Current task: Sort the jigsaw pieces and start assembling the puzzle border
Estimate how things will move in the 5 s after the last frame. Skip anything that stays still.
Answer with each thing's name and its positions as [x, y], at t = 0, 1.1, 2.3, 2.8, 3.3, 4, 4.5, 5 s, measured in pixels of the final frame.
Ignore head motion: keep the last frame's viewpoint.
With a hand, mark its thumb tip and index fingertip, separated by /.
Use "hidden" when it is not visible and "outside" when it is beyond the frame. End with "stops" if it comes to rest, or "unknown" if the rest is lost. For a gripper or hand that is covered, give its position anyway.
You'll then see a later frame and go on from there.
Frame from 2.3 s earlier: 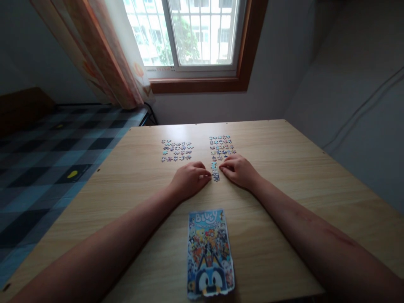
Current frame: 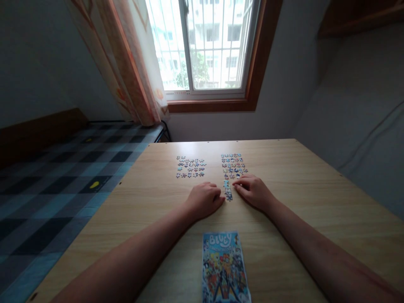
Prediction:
small multicolored jigsaw piece: [202, 161] [202, 161] [199, 157] [213, 183] [215, 199] [221, 201] [227, 202] [229, 202]
left hand: [224, 198]/[215, 203] [220, 199]/[214, 204] [192, 159]/[200, 154] [201, 177]/[216, 182] [214, 197]/[211, 198] [220, 201]/[220, 203] [227, 201]/[227, 202] [229, 201]/[229, 200]
right hand: [236, 186]/[232, 187] [235, 185]/[232, 187] [235, 182]/[231, 184] [236, 181]/[231, 182] [239, 179]/[234, 180] [237, 182]/[232, 184] [232, 188]/[228, 188] [229, 192]/[227, 191]

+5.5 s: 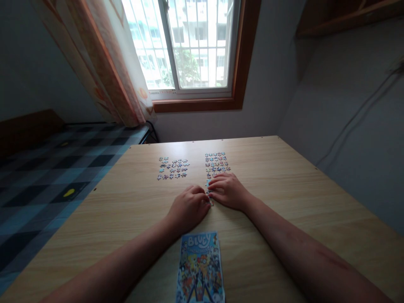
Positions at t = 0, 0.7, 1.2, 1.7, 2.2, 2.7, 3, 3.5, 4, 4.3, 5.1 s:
left hand: [208, 204]/[209, 204] [206, 207]/[207, 207] [205, 203]/[208, 202] [209, 201]/[209, 202] [207, 200]/[210, 201] [208, 202]/[211, 201] [209, 202]/[211, 203] [204, 200]/[206, 196] [204, 201]/[206, 189] stops
right hand: [209, 195]/[208, 193] [210, 195]/[208, 193] [210, 195]/[208, 193] [210, 195]/[208, 193] [211, 194]/[208, 193] [211, 196]/[208, 193] [211, 196]/[208, 193] [216, 185]/[213, 184] [216, 194]/[218, 196] [215, 198]/[218, 199] [218, 187]/[230, 193]

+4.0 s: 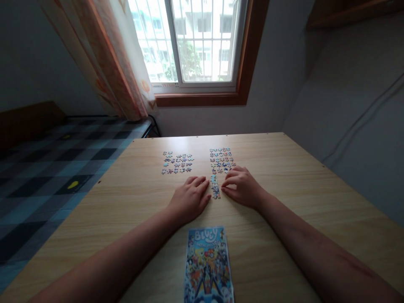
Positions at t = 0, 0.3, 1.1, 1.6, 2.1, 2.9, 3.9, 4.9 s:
left hand: [210, 195]/[211, 183] [210, 196]/[211, 184] [211, 195]/[211, 185] [208, 195]/[210, 190] [203, 201]/[202, 205] [174, 220]/[178, 221] [183, 208]/[180, 208] [187, 201]/[182, 202]
right hand: [222, 189]/[223, 191] [221, 193]/[224, 194] [225, 182]/[236, 188] [234, 174]/[248, 182] [231, 173]/[245, 184] stops

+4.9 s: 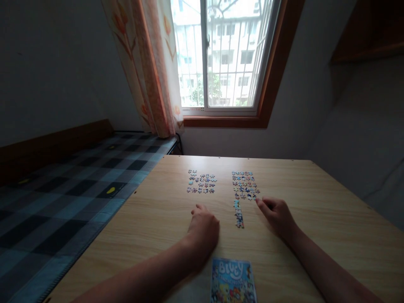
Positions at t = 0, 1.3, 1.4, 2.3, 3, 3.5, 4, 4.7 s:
small multicolored jigsaw piece: [211, 190] [211, 190] [211, 190] [211, 190] [211, 190] [213, 193] [224, 213] [227, 213]
left hand: [212, 223]/[206, 222] [231, 225]/[228, 203] [231, 225]/[229, 203] unknown
right hand: [257, 201]/[272, 213] [257, 200]/[272, 213] [257, 200]/[272, 213] [256, 200]/[271, 214] [257, 200]/[271, 214] [257, 199]/[271, 212] [255, 202]/[270, 215] [250, 209]/[265, 220]

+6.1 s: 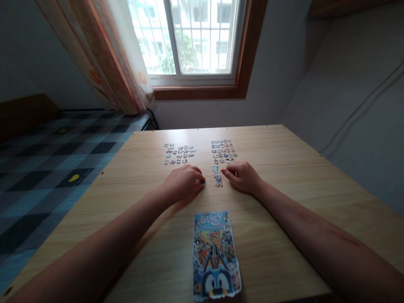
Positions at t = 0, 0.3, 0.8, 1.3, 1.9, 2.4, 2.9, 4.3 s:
small multicolored jigsaw piece: [204, 182] [203, 182] [208, 182] [216, 187] [218, 188] stops
left hand: [202, 185]/[205, 184] [201, 185]/[204, 186] [207, 186]/[209, 184] [214, 187]/[217, 188] [214, 186]/[217, 187] [218, 189]/[220, 187] [221, 192]/[220, 191] [216, 189]/[215, 190]
right hand: [223, 171]/[235, 179] [222, 172]/[234, 180] [222, 180]/[218, 182] [223, 183]/[218, 186] [224, 183]/[217, 185] [224, 183]/[218, 186] [224, 183]/[218, 186] [228, 172]/[223, 173]

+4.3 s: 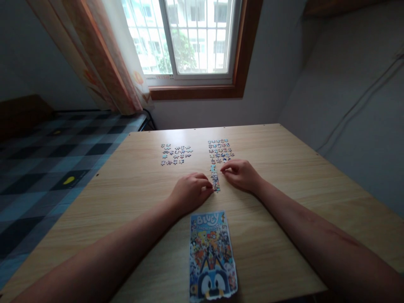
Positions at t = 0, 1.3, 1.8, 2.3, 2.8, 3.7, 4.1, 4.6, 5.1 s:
small multicolored jigsaw piece: [163, 163] [163, 163] [163, 163] [163, 163] [163, 163] [161, 164] [162, 166] [199, 188] [203, 194]
left hand: [213, 189]/[212, 191] [212, 185]/[213, 187] [208, 184]/[209, 186] [199, 187]/[202, 189] [199, 191]/[198, 193] [162, 166]/[160, 171] [159, 172]/[163, 172] [194, 190]/[201, 189] [200, 196]/[201, 195]

